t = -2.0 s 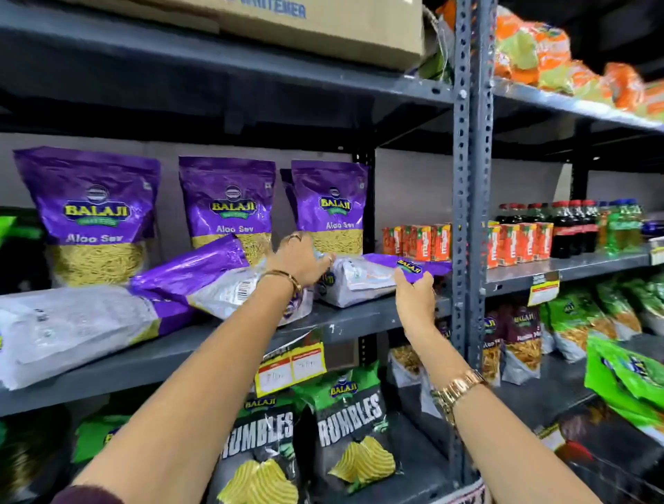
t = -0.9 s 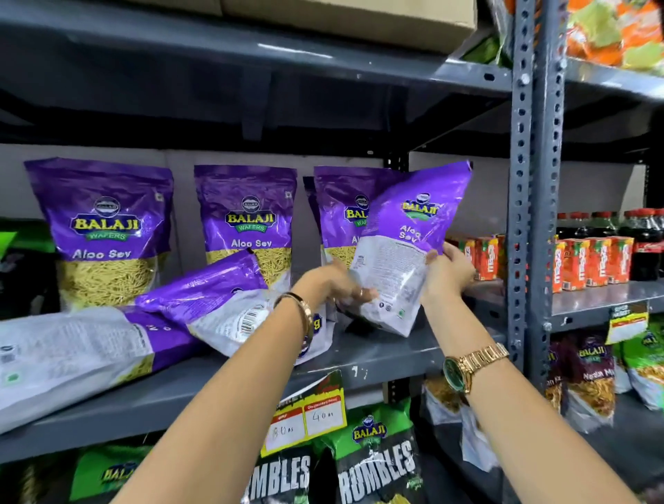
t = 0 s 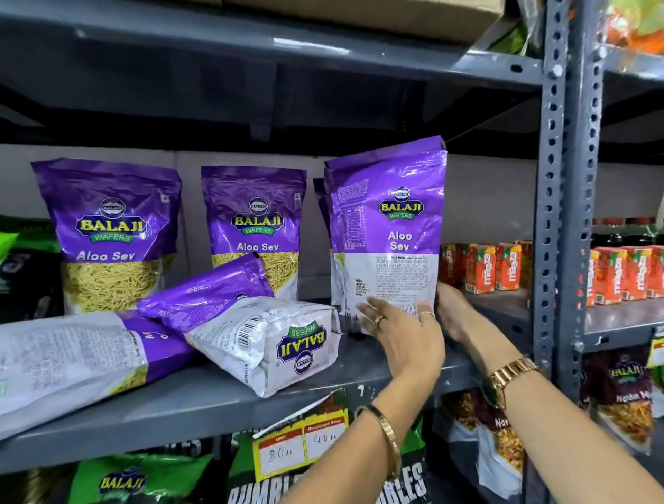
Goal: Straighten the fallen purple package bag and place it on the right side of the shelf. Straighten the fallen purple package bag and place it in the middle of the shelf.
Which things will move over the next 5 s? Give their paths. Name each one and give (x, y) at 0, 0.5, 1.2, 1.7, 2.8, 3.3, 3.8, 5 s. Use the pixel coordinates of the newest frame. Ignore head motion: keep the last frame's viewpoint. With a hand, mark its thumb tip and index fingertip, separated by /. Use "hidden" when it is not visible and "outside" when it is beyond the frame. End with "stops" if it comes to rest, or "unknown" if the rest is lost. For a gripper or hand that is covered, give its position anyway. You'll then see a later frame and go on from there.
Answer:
purple Balaji Aloo Sev bag: (389, 239) (383, 247) (388, 240) (390, 243) (423, 242) stops
purple Balaji Aloo Sev bag: (245, 323) (245, 323) (245, 323) (245, 323) (253, 316) (245, 315) (250, 245) (278, 248)
left hand: (420, 304)/(366, 299) (348, 270)/(367, 285) (394, 313)/(357, 290) (383, 315)/(350, 292) (244, 315)/(202, 317) (270, 313)/(235, 330) (251, 301)/(217, 280) (269, 298)/(263, 291)
right hand: (416, 282)/(404, 286) (400, 291)/(410, 296) (410, 275)/(408, 280) (416, 286)/(411, 290) (282, 284)/(303, 293) (289, 299)/(296, 314) (289, 299)/(287, 292) (299, 277)/(278, 285)

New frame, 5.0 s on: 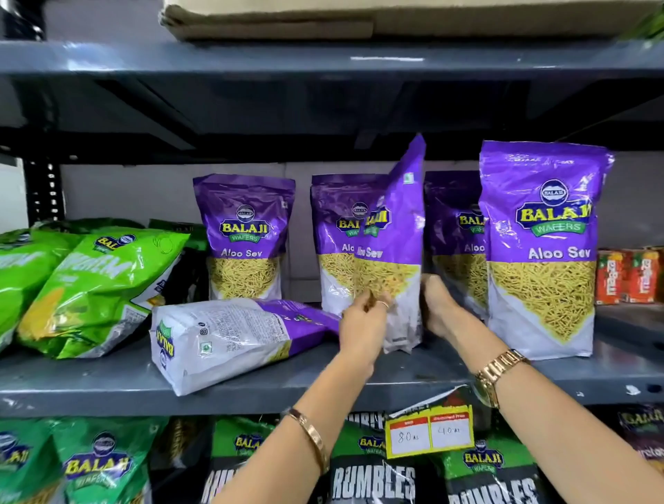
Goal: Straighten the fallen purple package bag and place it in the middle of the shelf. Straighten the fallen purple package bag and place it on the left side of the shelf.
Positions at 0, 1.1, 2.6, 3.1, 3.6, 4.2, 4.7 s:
purple Balaji Aloo Sev bag: (233, 340) (233, 340) (233, 340) (233, 340) (237, 338) (240, 312) (245, 259)
left hand: (386, 294)/(375, 288) (355, 286)/(355, 289) (343, 322)/(330, 304) (261, 281)/(257, 253) (194, 308)/(200, 304) (182, 324)/(194, 292) (233, 340)/(196, 287)
right hand: (407, 277)/(388, 284) (410, 294)/(421, 274) (424, 308)/(417, 285) (378, 302)/(372, 291) (252, 319)/(290, 329) (265, 296)/(284, 270) (254, 273)/(271, 242)

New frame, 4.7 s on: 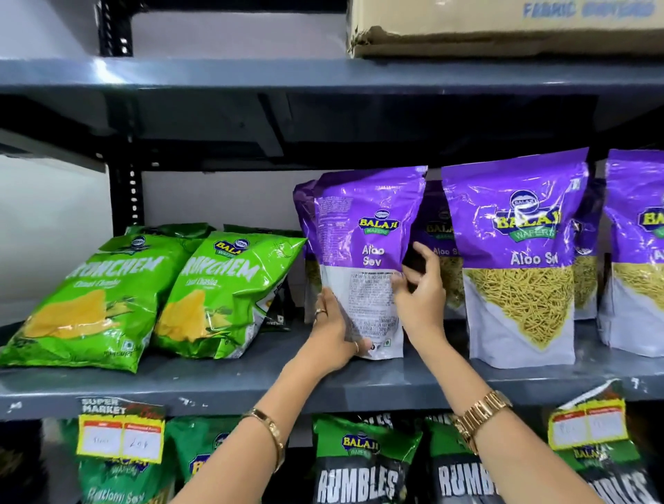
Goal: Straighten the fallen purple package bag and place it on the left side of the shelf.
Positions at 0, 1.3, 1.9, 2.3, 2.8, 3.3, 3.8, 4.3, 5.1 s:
purple Balaji Aloo Sev bag: (518, 258) (518, 258) (518, 258) (518, 258) (518, 258) (518, 258) (511, 256) (494, 260) (476, 264)
purple Balaji Aloo Sev bag: (363, 262) (347, 254) (347, 255) (343, 254) (345, 254) (341, 258) stops
left hand: (370, 339)/(320, 289) (310, 281)/(327, 292) (357, 326)/(317, 310) (336, 325)/(311, 306) (332, 346)/(313, 320) (397, 325)/(372, 284) (516, 335)/(469, 291) (488, 327)/(460, 292) (659, 346)/(609, 308)
right hand: (392, 275)/(406, 245) (356, 304)/(357, 314) (363, 295)/(373, 284) (357, 322)/(375, 303) (368, 337)/(389, 316) (466, 311)/(475, 297) (547, 303)/(568, 286) (519, 317)/(536, 281) outside

